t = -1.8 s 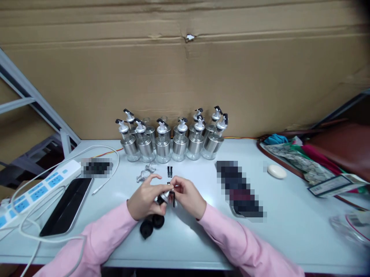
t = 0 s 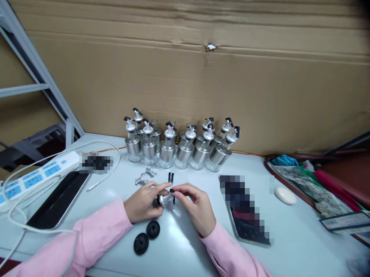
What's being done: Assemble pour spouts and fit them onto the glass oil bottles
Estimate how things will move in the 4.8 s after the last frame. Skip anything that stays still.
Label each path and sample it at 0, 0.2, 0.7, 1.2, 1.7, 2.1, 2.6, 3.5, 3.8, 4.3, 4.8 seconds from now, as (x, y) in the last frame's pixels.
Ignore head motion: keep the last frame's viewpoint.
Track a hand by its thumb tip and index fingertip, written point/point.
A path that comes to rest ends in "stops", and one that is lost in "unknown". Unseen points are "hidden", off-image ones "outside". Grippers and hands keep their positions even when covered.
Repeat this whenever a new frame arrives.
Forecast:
right hand: (174, 193)/(171, 191) (177, 191)/(175, 190) (174, 193)/(174, 189) (171, 201)/(173, 191) (171, 199)/(173, 192) (172, 202)/(170, 195) (169, 200)/(169, 190) (173, 199)/(171, 194) (172, 202)/(168, 196) (170, 203)/(166, 195) (171, 200)/(165, 199)

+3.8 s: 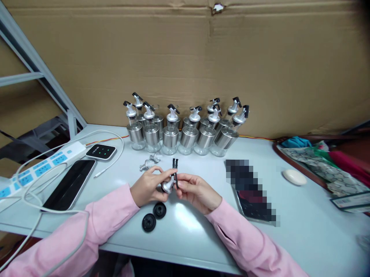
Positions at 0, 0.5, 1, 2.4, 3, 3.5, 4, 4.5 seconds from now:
silver pour spout with black stopper: (167, 185) (167, 186) (167, 184) (194, 164) (203, 163) (205, 161) (203, 154) (174, 154)
black spout lever: (176, 180) (175, 180) (175, 178) (195, 155) (206, 154) (208, 154) (209, 146) (178, 142)
glass oil bottle with steel sleeve: (158, 125) (158, 125) (158, 125) (158, 127) (137, 18) (164, 180) (165, 169) (167, 172)
left hand: (162, 188)/(177, 171) (163, 190)/(178, 172) (162, 187)/(177, 166) (163, 106)/(158, 103) outside (165, 162)/(165, 157) (178, 180)/(158, 146) (181, 184)/(157, 149)
right hand: (177, 184)/(173, 179) (176, 185)/(170, 179) (176, 182)/(170, 182) (202, 162)/(196, 162) (218, 157)/(208, 164) (210, 159)/(212, 145) (208, 154)/(209, 138) (173, 150)/(163, 135)

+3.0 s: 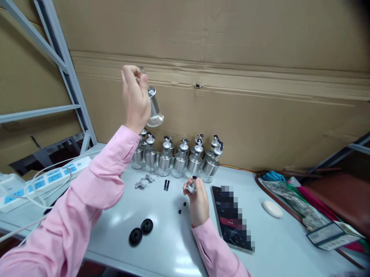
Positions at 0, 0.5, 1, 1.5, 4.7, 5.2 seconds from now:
silver pour spout with black stopper: (191, 186) (194, 185) (191, 177) (167, 174) (157, 133) (157, 133)
black spout lever: (194, 178) (196, 178) (196, 171) (171, 165) (157, 128) (157, 128)
glass oil bottle with steel sleeve: (152, 105) (155, 192) (158, 184) (159, 186) (158, 148) (158, 148)
round black rubber stopper: (147, 226) (147, 226) (147, 226) (147, 226) (150, 203) (151, 202)
round black rubber stopper: (135, 236) (135, 236) (135, 236) (135, 236) (141, 207) (139, 204)
left hand: (145, 71)/(147, 69) (158, 177)/(158, 174) (166, 196)/(154, 164) (168, 199)/(153, 167) (151, 209)/(156, 205) (144, 181)/(144, 179)
right hand: (198, 179)/(191, 185) (192, 179)/(196, 170) (188, 173)/(189, 162) (164, 167)/(158, 157) unknown

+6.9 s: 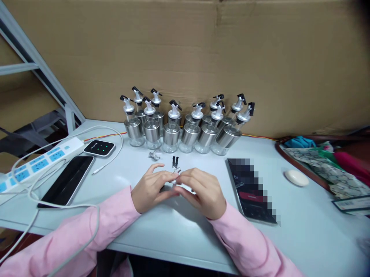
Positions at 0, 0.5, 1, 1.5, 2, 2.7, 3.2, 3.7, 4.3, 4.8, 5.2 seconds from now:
round black rubber stopper: hidden hidden hidden hidden (159, 185) (170, 176) (173, 176) (176, 178) (175, 177) (175, 184) (172, 181)
silver pour spout body: (176, 178) (176, 182) (178, 180) (180, 178) (180, 179) (186, 175) (185, 177) (194, 174) (188, 169) (182, 177) (183, 171)
small black spout cap: hidden hidden (186, 171) (187, 174) (191, 172) (192, 166) (190, 170) (200, 164) (197, 164) hidden hidden
left hand: (179, 194)/(179, 178) (179, 198)/(181, 182) (179, 196)/(184, 179) (179, 198)/(182, 183) (168, 189)/(164, 175) (165, 174)/(166, 174) (165, 172)/(167, 173) (168, 178)/(173, 176) (169, 179)/(170, 179) (167, 182)/(171, 181) (164, 184)/(167, 182)
right hand: (178, 185)/(176, 181) (192, 188)/(189, 188) (189, 169)/(184, 169) (189, 172)/(176, 173) (192, 169)/(183, 170) (194, 163)/(186, 167) (192, 166)/(183, 170) (203, 160)/(194, 165) (203, 161)/(196, 163) (195, 165)/(195, 167) (196, 165)/(196, 164)

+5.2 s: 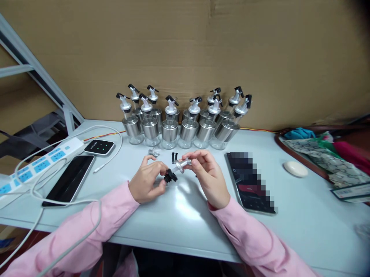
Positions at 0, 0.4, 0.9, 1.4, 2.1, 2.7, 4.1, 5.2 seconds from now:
round black rubber stopper: (170, 176) (170, 174) (169, 177) (171, 176) (173, 178) (174, 178) (172, 183) (173, 178)
silver pour spout body: (180, 166) (177, 169) (173, 170) (172, 167) (173, 170) (174, 170) (172, 175) (172, 169)
left hand: (163, 179)/(166, 177) (164, 180)/(165, 177) (165, 182)/(173, 168) (166, 181)/(170, 169) (167, 184)/(174, 170) (167, 181)/(172, 171) (167, 186)/(169, 181) (167, 183)/(169, 174)
right hand: (193, 159)/(193, 159) (188, 162)/(189, 161) (175, 176)/(174, 169) (174, 185)/(171, 170) (178, 187)/(174, 173) (178, 186)/(173, 171) (179, 189)/(173, 180) (178, 185)/(176, 172)

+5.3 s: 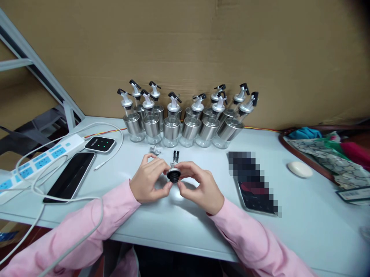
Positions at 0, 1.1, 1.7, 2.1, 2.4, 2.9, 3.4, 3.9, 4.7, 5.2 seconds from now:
round black rubber stopper: (174, 176) (175, 181) (167, 172) (166, 174) (165, 174) (167, 175) (169, 178) (169, 177) (167, 178) (166, 178)
small black spout cap: hidden hidden (169, 156) (169, 158) (172, 160) (175, 164) stops
black spout lever: (177, 155) (177, 155) (177, 158) (182, 172) (180, 175) (182, 172) (182, 165) (181, 165) stops
black spout lever: (175, 155) (175, 155) (174, 158) (178, 177) hidden hidden hidden hidden hidden hidden
left hand: (169, 182)/(170, 175) (169, 183)/(170, 181) (167, 174)/(174, 170) (166, 174)/(171, 171) (165, 176)/(171, 156) (167, 178)/(177, 163) (169, 181)/(178, 157) (168, 180)/(176, 155) (166, 180)/(180, 162) (166, 179)/(179, 162)
right hand: (180, 184)/(175, 170) (180, 188)/(182, 181) (175, 180)/(173, 170) (180, 179)/(182, 177) (183, 179)/(182, 182) (185, 173)/(184, 175) (184, 167)/(187, 169) (180, 173)/(185, 169) (180, 173)/(183, 169) (180, 172)/(181, 169)

